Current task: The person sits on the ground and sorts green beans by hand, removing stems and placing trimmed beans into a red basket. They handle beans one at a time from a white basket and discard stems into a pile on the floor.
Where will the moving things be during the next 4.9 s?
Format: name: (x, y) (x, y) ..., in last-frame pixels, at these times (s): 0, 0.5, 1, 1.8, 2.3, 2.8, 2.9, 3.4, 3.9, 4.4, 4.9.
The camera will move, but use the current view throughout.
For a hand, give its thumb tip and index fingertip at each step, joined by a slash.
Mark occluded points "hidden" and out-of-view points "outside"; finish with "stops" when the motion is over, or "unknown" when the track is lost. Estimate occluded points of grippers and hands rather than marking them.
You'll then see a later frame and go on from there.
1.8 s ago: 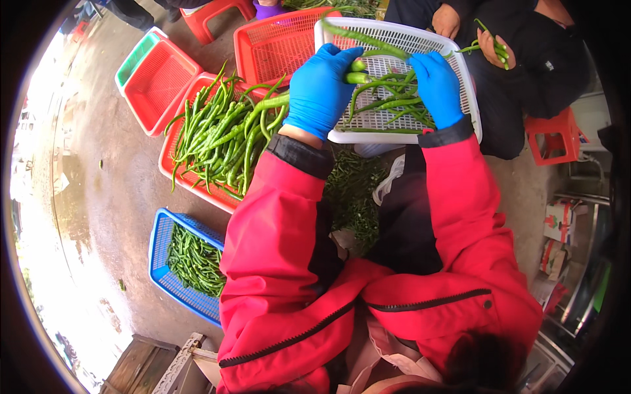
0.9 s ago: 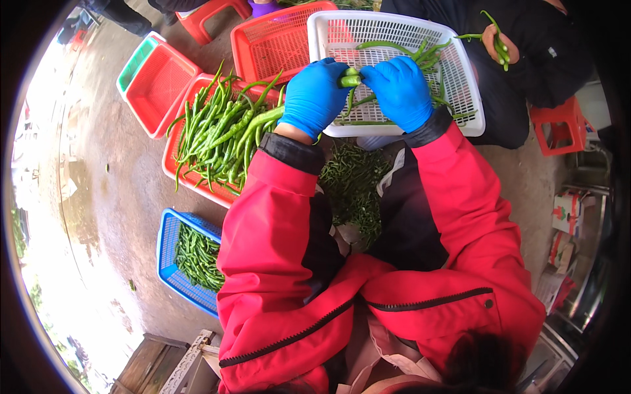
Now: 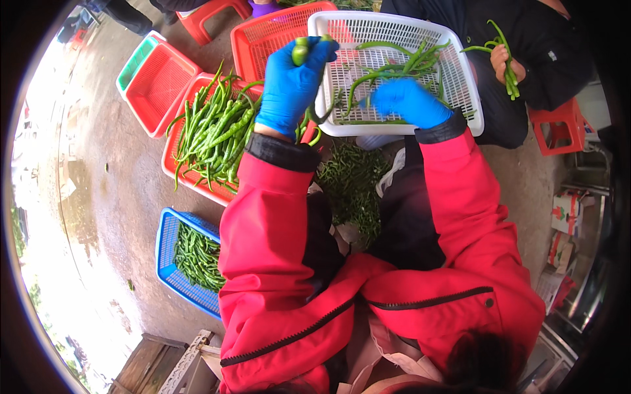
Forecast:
bunch of long green peppers: (304, 87) (302, 78) (301, 80) (310, 90) (321, 104) (319, 105) (318, 101) (320, 98) (136, 165) (211, 126) (225, 118)
long dark green pepper: hidden (390, 85) (372, 51) (339, 83) (334, 114) (335, 113) (335, 110) (333, 108) (197, 117) hidden hidden
left hand: (333, 46)/(334, 47) (329, 54)/(320, 51) (325, 50)/(326, 49) (343, 68)/(339, 64) (355, 102)/(344, 98) (353, 102)/(350, 95) (354, 98)/(351, 91) (358, 85)/(356, 79) (183, 88)/(189, 79) (214, 105)/(199, 103) (213, 83)/(192, 81)
right hand: (375, 108)/(368, 105) (367, 88)/(353, 76) (369, 69)/(369, 64) (347, 130)/(340, 123) (375, 91)/(356, 80) (372, 99)/(363, 90) (373, 97)/(365, 87) (378, 88)/(373, 81) (364, 147)/(359, 133) (358, 151)/(361, 140) (351, 155)/(355, 143)

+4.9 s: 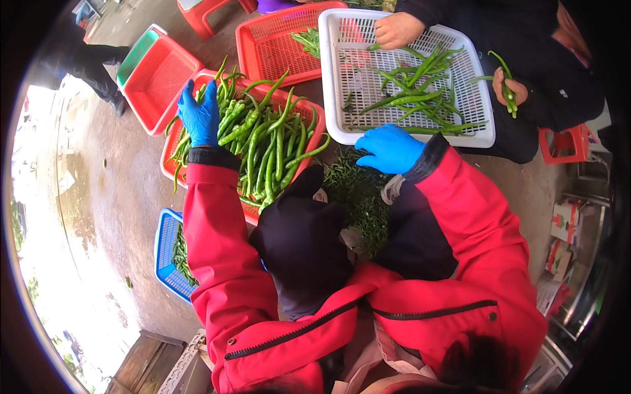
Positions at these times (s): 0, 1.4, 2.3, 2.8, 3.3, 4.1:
thick green pepper: hidden (370, 102) (350, 106) (350, 113) (347, 100) (347, 81)
long green pepper: hidden hidden hidden hidden (433, 103) (409, 63)
left hand: (215, 82)/(193, 79) (373, 81)/(384, 87) (372, 105)/(368, 101) (377, 109)/(373, 108) (372, 79)/(375, 74) (386, 78)/(376, 54)
right hand: (361, 164)/(366, 151) (378, 133)/(365, 126) (382, 104)/(384, 99) (383, 106)/(387, 104) (390, 141)/(387, 145) (428, 59)/(424, 52)

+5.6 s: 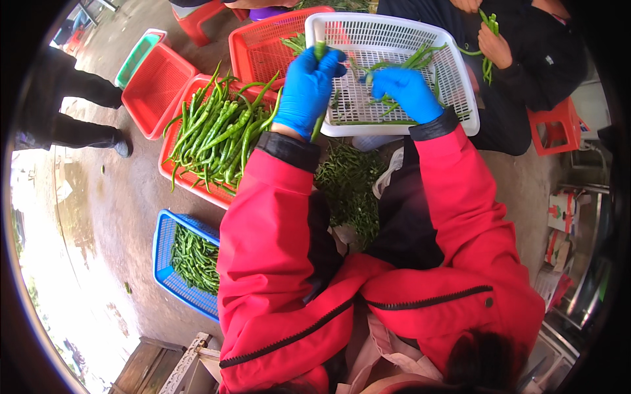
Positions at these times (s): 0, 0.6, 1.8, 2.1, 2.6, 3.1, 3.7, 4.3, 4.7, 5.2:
thick green pepper: (317, 81) (312, 81) (312, 101) (293, 131) (301, 115) (287, 104) (201, 115) hidden hidden hidden
long green pepper: hidden (411, 95) (334, 92) (314, 122) (327, 108) (314, 88) hidden hidden hidden hidden
curved green pepper: hidden hidden hidden hidden hidden hidden hidden hidden (412, 75) (386, 65)
left hand: (340, 54)/(344, 54) (336, 59)/(333, 58) (347, 92)/(342, 86) (326, 124)/(322, 119) (344, 111)/(332, 110) (330, 85)/(316, 83) (191, 106)/(179, 107) (163, 80)/(155, 78) (361, 117)/(351, 100) (367, 145)/(373, 135)
right hand: (374, 92)/(365, 85) (380, 96)/(380, 96) (368, 89)/(356, 72) (358, 117)/(338, 103) (360, 103)/(346, 96) (362, 76)/(359, 63) (340, 154)/(332, 145) (368, 172)/(368, 171) (380, 166)/(389, 162) (388, 80)/(387, 79)

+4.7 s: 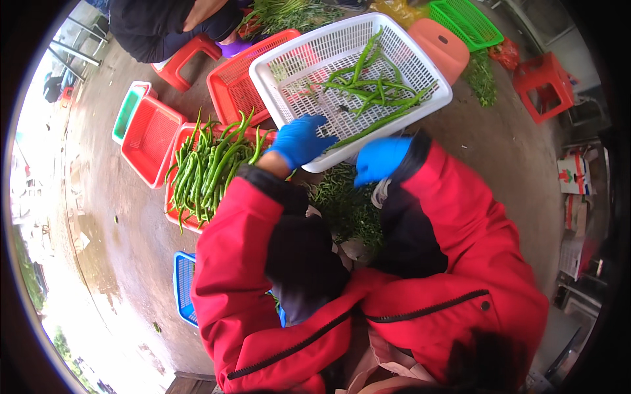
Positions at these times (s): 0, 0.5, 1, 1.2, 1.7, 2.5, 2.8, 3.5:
curved green pepper: (373, 83) (353, 76) (370, 65) (372, 71) (329, 110) (353, 108) (353, 107) (342, 110)
left hand: (331, 138)/(320, 123) (349, 161)/(354, 150) (357, 146)/(356, 123) (371, 104)/(349, 60) (353, 106)/(346, 100) (360, 109)/(361, 98) (359, 107)/(360, 95) (330, 159)/(338, 138)
right hand: (360, 181)/(370, 174) (361, 90)/(360, 89) (392, 55)/(392, 46) (387, 75)/(389, 62) (369, 109)/(361, 90) (375, 107)/(370, 98) (372, 105)/(371, 97) (366, 175)/(359, 157)

